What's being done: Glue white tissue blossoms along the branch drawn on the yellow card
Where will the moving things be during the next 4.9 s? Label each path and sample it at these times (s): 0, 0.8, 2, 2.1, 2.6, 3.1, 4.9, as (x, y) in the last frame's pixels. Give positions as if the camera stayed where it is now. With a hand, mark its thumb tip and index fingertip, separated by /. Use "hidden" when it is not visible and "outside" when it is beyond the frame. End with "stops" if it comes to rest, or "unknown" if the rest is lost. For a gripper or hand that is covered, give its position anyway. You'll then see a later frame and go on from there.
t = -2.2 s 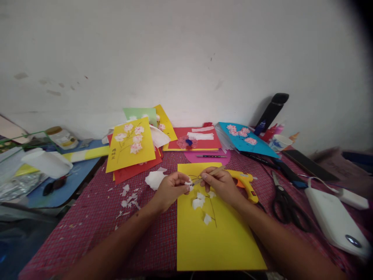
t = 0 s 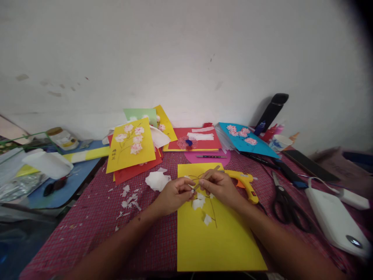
metal tweezers: (206, 177) (206, 175) (205, 177) (205, 177) (213, 169) (214, 169) (206, 181)
white tissue petal: (192, 187) (191, 185) (190, 184) (190, 185) (190, 184) (202, 204) (202, 204)
left hand: (196, 194)/(195, 187) (194, 190)/(193, 183) (193, 187)/(191, 187) (192, 187)/(191, 187) (190, 183)/(190, 182) (193, 189)/(202, 190) (168, 175)/(168, 175)
right hand: (200, 181)/(203, 186) (203, 177)/(205, 184) (205, 176)/(201, 180) (206, 175)/(202, 180) (218, 164)/(215, 168) (219, 162)/(215, 166) (207, 174)/(209, 185)

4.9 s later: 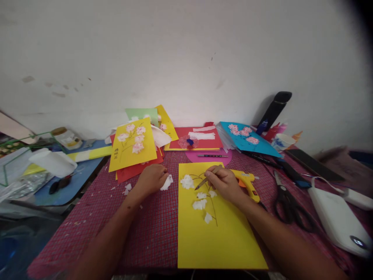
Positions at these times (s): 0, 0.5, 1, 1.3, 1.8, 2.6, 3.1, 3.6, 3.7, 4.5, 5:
white tissue petal: hidden (172, 170) (182, 176) (184, 176) (184, 176) (186, 178) (188, 179) (189, 181) (189, 181) (192, 186) (192, 185)
left hand: (169, 174)/(169, 174) (173, 168)/(172, 165) (184, 176)/(182, 172) (184, 177)/(182, 172) (184, 179)/(183, 171) (187, 179)/(184, 173) (189, 182)/(188, 175) (193, 189)/(191, 177) (193, 188)/(191, 177) (194, 193)/(194, 184) (193, 192)/(195, 183)
right hand: (207, 173)/(210, 184) (209, 170)/(207, 177) (208, 171)/(204, 174) (207, 171)/(203, 174) (208, 169)/(205, 174) (207, 171)/(203, 173) (205, 174)/(205, 178) (206, 171)/(208, 178) (206, 173)/(207, 178) (203, 180)/(203, 179) (202, 179)/(203, 181)

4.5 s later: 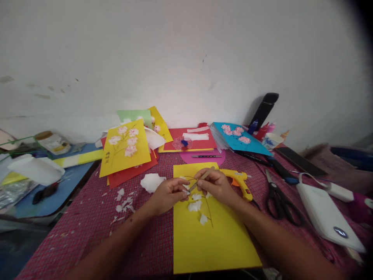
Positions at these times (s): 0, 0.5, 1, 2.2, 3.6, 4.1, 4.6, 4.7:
metal tweezers: (200, 179) (201, 178) (200, 176) (201, 176) (208, 171) (205, 173) stops
white tissue petal: (186, 187) (187, 187) (186, 186) (187, 188) (206, 211) stops
left hand: (188, 195)/(189, 185) (188, 194)/(190, 185) (188, 191)/(188, 183) (189, 191)/(188, 187) (167, 176)/(171, 173) (149, 179)/(153, 179) (148, 183)/(151, 183) (149, 182)/(150, 185)
right hand: (198, 182)/(198, 181) (197, 181)/(198, 183) (198, 180)/(197, 179) (199, 174)/(202, 182) (209, 166)/(209, 173) (205, 169)/(208, 178) stops

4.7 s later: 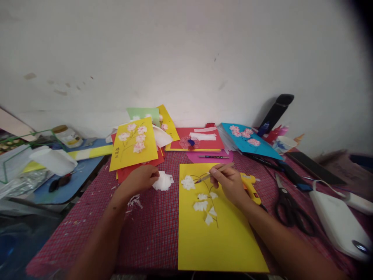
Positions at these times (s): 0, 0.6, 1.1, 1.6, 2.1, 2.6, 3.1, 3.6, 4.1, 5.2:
white tissue petal: hidden hidden hidden (162, 175) (186, 180) (186, 176) (188, 178) (189, 179) (188, 180) (193, 184)
left hand: (155, 179)/(156, 181) (157, 181)/(163, 176) (157, 181)/(157, 182) (160, 178)/(159, 181) (188, 179)/(184, 177) (189, 179)/(183, 175) (188, 181)/(184, 173) (190, 182)/(186, 177) (190, 182)/(185, 175) (196, 189)/(192, 183)
right hand: (212, 170)/(214, 179) (211, 171)/(212, 178) (211, 171)/(212, 177) (211, 171)/(212, 178) (209, 171)/(208, 180) (208, 172)/(205, 180) (208, 169)/(207, 180) (206, 172)/(205, 177) (205, 178)/(203, 182) (204, 178)/(206, 185)

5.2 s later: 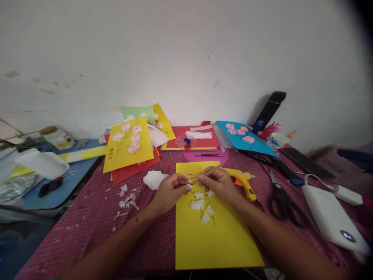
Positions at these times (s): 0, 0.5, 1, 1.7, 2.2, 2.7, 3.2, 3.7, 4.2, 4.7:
metal tweezers: (203, 175) (204, 175) (204, 176) (204, 178) (205, 176) (206, 176) (214, 168) (214, 168) (210, 171) (209, 171)
white tissue petal: (189, 184) (191, 187) (190, 187) (190, 186) (189, 185) (190, 184) (193, 192) (198, 195) stops
left hand: (192, 188)/(189, 182) (193, 190)/(192, 185) (194, 191)/(191, 185) (193, 190)/(192, 185) (194, 192)/(192, 183) (191, 185)/(190, 186) (191, 192)/(194, 192) (177, 181)/(184, 179) (157, 174)/(160, 175) (162, 182)/(167, 182)
right hand: (200, 177)/(202, 184) (200, 178)/(202, 181) (201, 181)/(200, 179) (201, 177)/(203, 185) (203, 175)/(203, 184) (203, 173)/(204, 181) (213, 164)/(214, 171) (213, 165)/(213, 171) (209, 166)/(209, 174) (209, 166)/(209, 178)

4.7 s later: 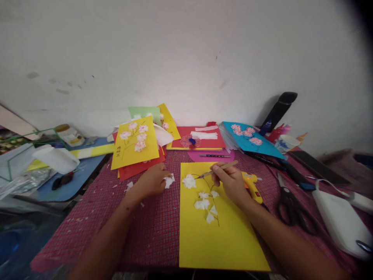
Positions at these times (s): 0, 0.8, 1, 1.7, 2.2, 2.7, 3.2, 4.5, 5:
metal tweezers: (214, 171) (209, 173) stops
white tissue petal: hidden (181, 172) (185, 176) (188, 177) (191, 178) (191, 180) (192, 183) stops
left hand: (167, 180)/(172, 181) (180, 171)/(177, 173) (186, 174)/(182, 175) (187, 179)/(186, 172) (190, 182)/(188, 176) (191, 183)/(190, 177) (194, 186)/(193, 180) (195, 188)/(196, 181) (196, 189)/(195, 180)
right hand: (214, 166)/(215, 178) (212, 172)/(208, 171) (209, 174)/(205, 174) (207, 173)/(204, 174) (207, 174)/(204, 177) (205, 174)/(203, 181) (206, 176)/(205, 184) (208, 178)/(206, 176) (206, 175)/(206, 178)

